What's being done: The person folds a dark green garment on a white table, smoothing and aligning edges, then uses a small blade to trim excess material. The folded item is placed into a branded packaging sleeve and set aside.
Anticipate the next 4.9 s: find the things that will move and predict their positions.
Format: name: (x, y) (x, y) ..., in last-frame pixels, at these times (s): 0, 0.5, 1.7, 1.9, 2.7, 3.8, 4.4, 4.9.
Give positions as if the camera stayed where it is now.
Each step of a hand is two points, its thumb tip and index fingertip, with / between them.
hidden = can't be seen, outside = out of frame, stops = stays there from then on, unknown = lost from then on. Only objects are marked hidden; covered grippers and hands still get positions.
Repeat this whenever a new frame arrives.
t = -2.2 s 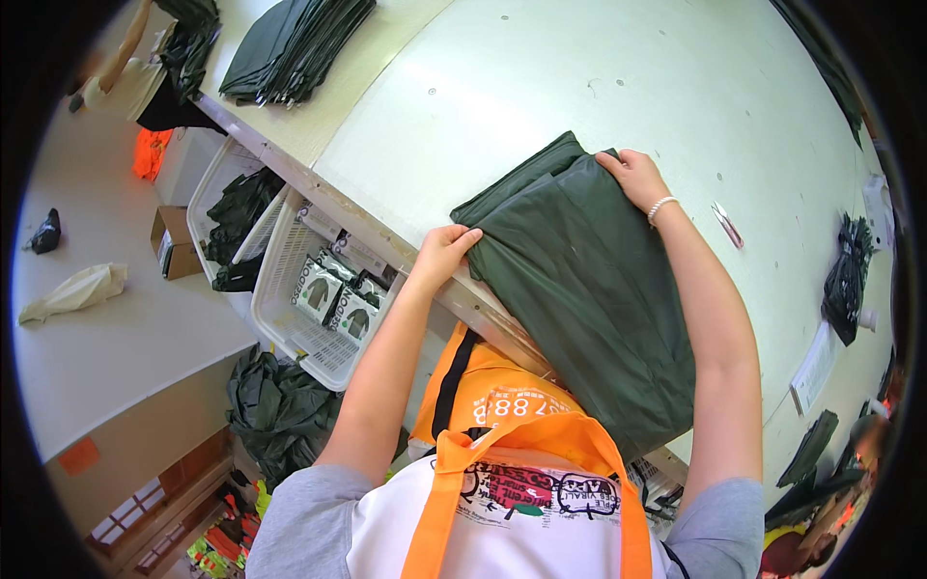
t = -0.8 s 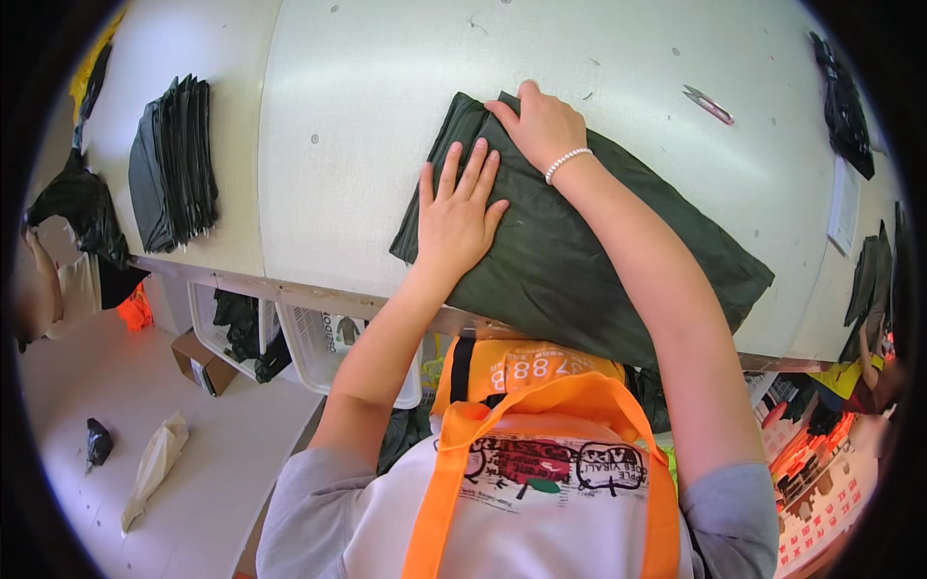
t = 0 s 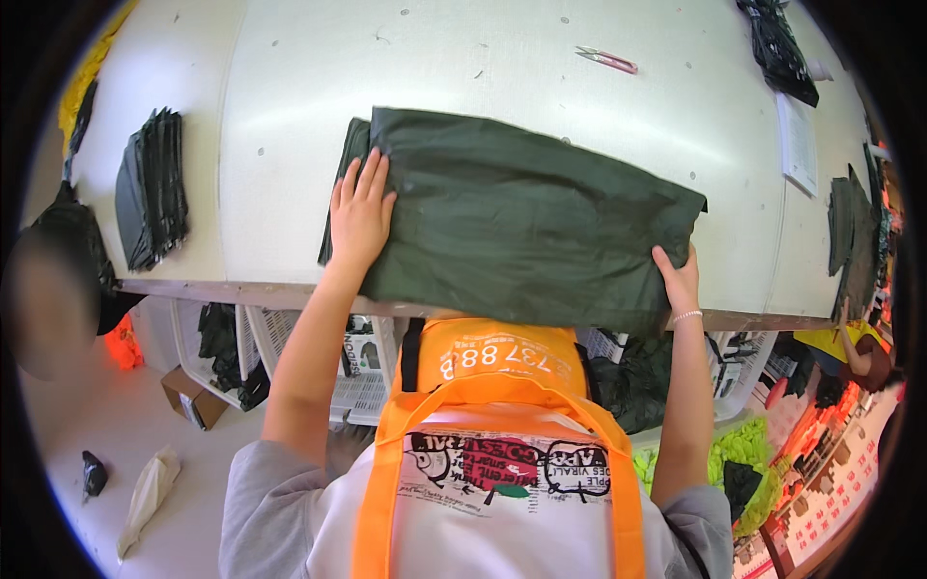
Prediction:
dark green folded garment: (514, 220) (519, 200) (527, 204) (530, 213) (538, 216) (523, 225) stops
left hand: (394, 196)/(385, 160) (571, 242)/(560, 193) (502, 237)/(518, 229) (453, 257)/(448, 242) (426, 214)/(430, 199) (419, 184)/(419, 186) (413, 212)/(402, 193) (415, 181)/(409, 176)
right hand: (657, 248)/(681, 232) (676, 238)/(692, 222) (588, 193)/(608, 165) (593, 198)/(618, 162) (494, 262)/(482, 208) (501, 281)/(474, 233) (505, 285)/(475, 235) (576, 123)/(562, 99)

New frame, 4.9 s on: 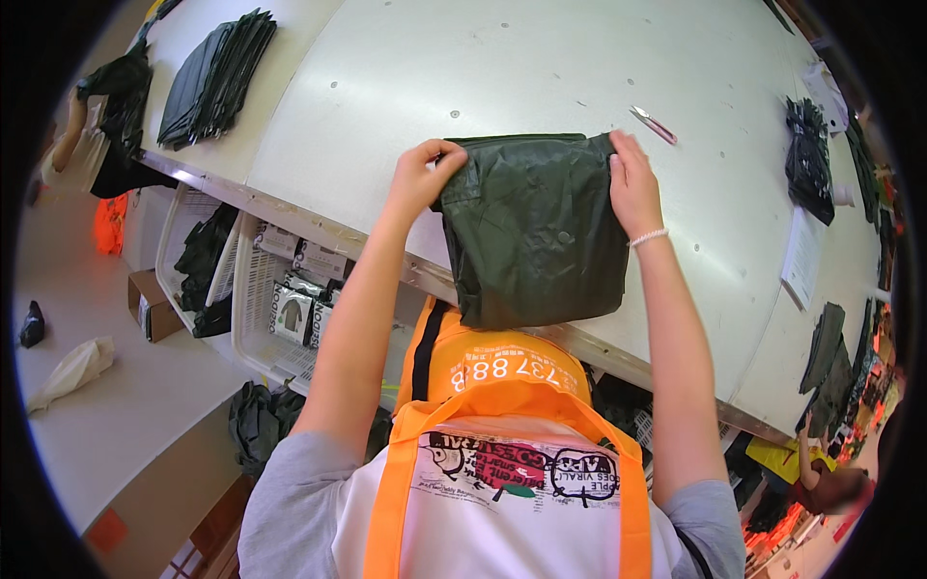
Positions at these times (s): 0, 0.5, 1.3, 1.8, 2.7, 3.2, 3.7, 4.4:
dark green folded garment: (533, 229) (536, 225) (565, 143) (538, 243) (527, 240) (503, 265) (453, 233) (418, 187)
left hand: (458, 157)/(453, 153) (483, 192)/(477, 151) (459, 176)/(441, 141) (455, 303)/(462, 285) (487, 280)/(444, 255) (466, 325)/(411, 292) (413, 283)/(398, 249) (393, 253)/(399, 275)
right hand: (610, 159)/(605, 137) (576, 154)/(569, 132) (670, 173)/(677, 139) (637, 264)/(619, 252) (568, 260)/(622, 234) (542, 291)/(605, 247) (501, 245)/(574, 195) (655, 131)/(658, 117)

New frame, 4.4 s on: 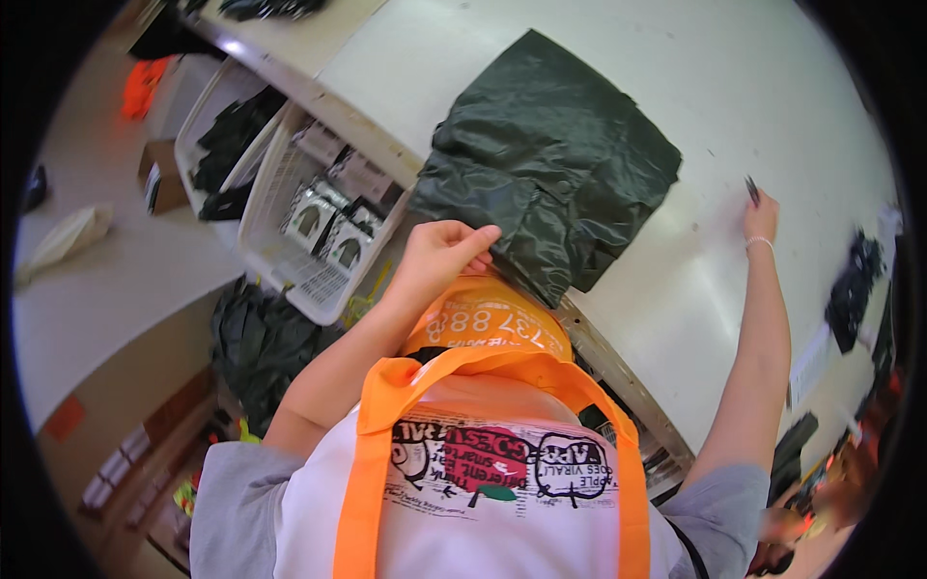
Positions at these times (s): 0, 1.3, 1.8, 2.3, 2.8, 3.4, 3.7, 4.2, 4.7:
dark green folded garment: (547, 166) (547, 159) (547, 161) (546, 170) (556, 159) (547, 171) (556, 71) (503, 44) (496, 54)
small pink thread snips: (753, 193) (569, 181) (558, 182) (704, 137) (758, 204) stops
left hand: (493, 227)/(487, 249) (519, 200)/(521, 191) (521, 199)/(526, 190) (504, 231)/(519, 223) (477, 125)/(435, 102) (479, 211)/(453, 156) (523, 154)/(514, 119) (469, 172)/(460, 167) outside
right hand: (753, 201)/(760, 190) (574, 194)/(573, 170) (564, 194)/(564, 169) (697, 142)/(703, 133) (628, 200)/(675, 200) (570, 237)/(643, 250) (514, 126)/(571, 85) (500, 128)/(536, 67) (484, 136)/(517, 84)

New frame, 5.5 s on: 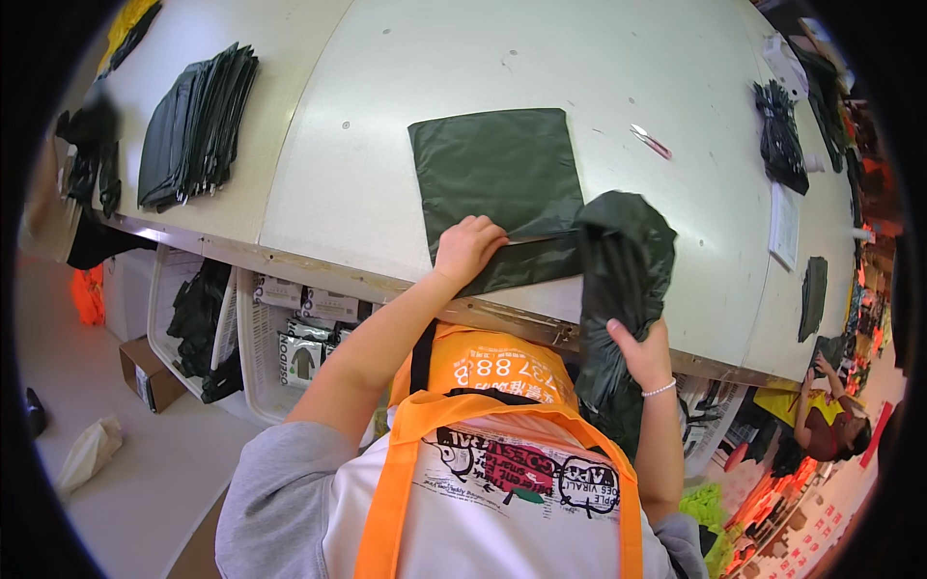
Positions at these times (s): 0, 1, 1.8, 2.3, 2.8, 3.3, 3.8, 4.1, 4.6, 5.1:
dark green folded garment: (623, 289) (548, 216) (579, 245) (600, 266) (531, 236) (527, 238) (534, 239) (564, 215) (634, 238) (651, 243)
green Poseidon packaging pouch: (497, 188) (519, 116) (563, 170) (637, 158) (554, 149) (549, 152) (562, 157) (573, 147) (602, 160) (617, 172)
left hand: (505, 239)/(500, 235) (510, 232)/(491, 238) (596, 296)/(607, 286) (523, 245)/(546, 206) (509, 256)/(513, 234) (525, 259)/(529, 240) (532, 250)/(537, 238) (529, 241)/(540, 231) (584, 266)/(639, 223) (603, 250)/(652, 234)
right hand: (611, 323)/(633, 294) (544, 246)/(560, 229) (552, 230)/(553, 223) (616, 186)/(630, 167) (563, 208)/(565, 195) (532, 164)/(539, 139) (529, 174)/(540, 154) (573, 311)/(565, 296) (574, 255)/(563, 240) (597, 261)/(585, 260)

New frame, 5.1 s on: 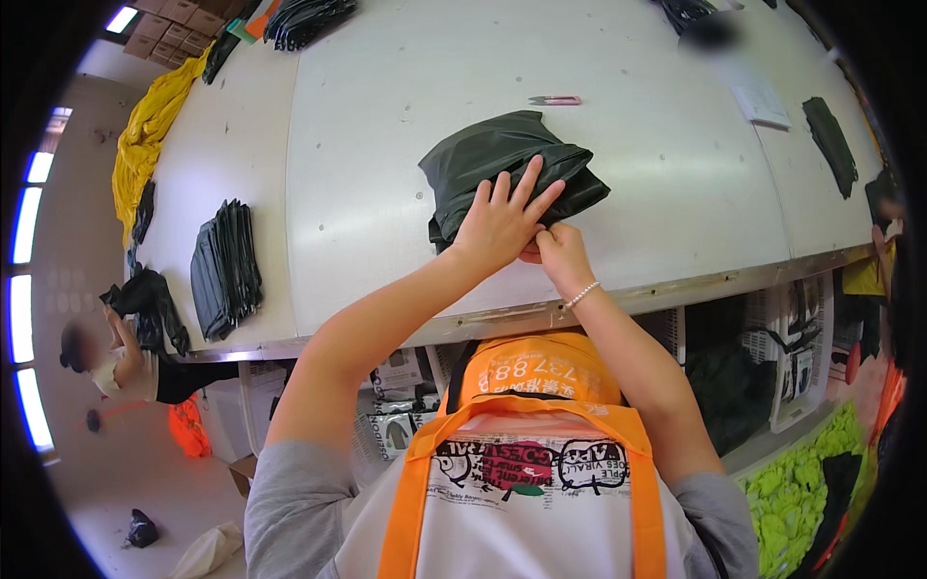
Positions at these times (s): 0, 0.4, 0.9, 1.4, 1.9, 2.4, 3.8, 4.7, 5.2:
dark green folded garment: (543, 185) (561, 184) (581, 218) (580, 201) (613, 237) (621, 232) hidden hidden hidden
green Poseidon packaging pouch: (485, 149) (489, 150) (508, 183) (526, 180) (556, 223) (550, 240) (537, 240) (537, 249) (548, 252)
left hand: (530, 218)/(556, 177) (535, 198)/(552, 158) (560, 250)/(570, 229) (587, 224)/(601, 201) (606, 220)/(620, 194) (594, 312)/(608, 281) (602, 220)/(586, 193) (579, 226)/(580, 190) (566, 177)/(563, 167)
right hand: (537, 231)/(527, 236) (547, 228)/(547, 225) (609, 240)/(616, 235) (553, 287)/(556, 289) (603, 296)/(605, 295) (605, 322)/(606, 322) (628, 263)/(632, 253) (592, 212)/(594, 200) (581, 177)/(579, 163)

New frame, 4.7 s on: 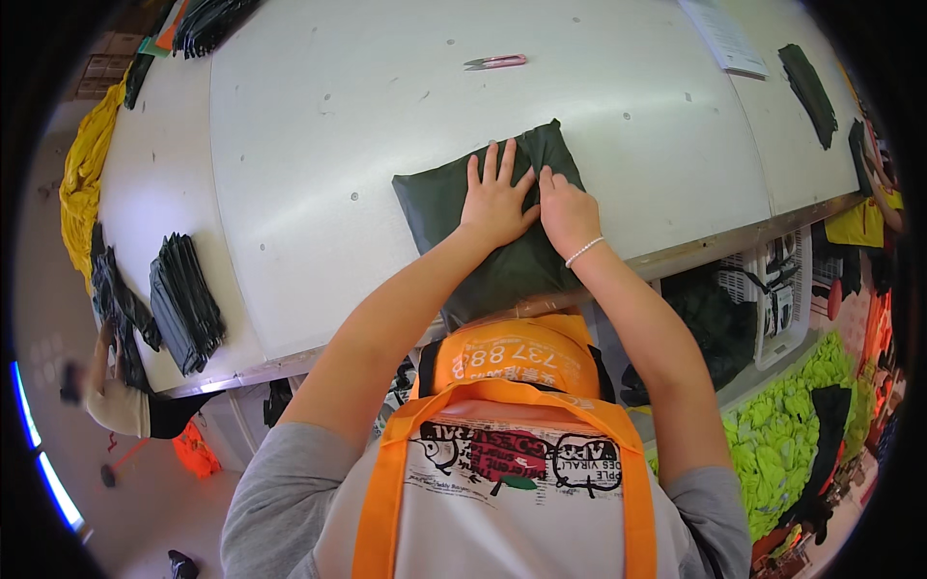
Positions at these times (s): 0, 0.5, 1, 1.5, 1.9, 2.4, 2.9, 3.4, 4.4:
green Poseidon packaging pouch: (492, 232) (513, 248) (511, 246) (496, 220) (533, 232) (476, 297) (390, 417) stops
left hand: (537, 206)/(534, 164) (515, 150)/(512, 138) (514, 135)/(507, 141) (509, 123)/(503, 132) (531, 251)/(505, 220) (428, 414)/(394, 422) (387, 498)/(384, 503) (542, 349)/(537, 330) (689, 246)/(714, 208)
right hand: (550, 190)/(551, 175) (533, 150)/(530, 134) (531, 146)/(528, 147) (586, 294)/(582, 288) (623, 228)/(604, 218) (474, 355)/(452, 309) (455, 465)/(444, 448) (608, 336)/(606, 337) (674, 287)/(678, 273)

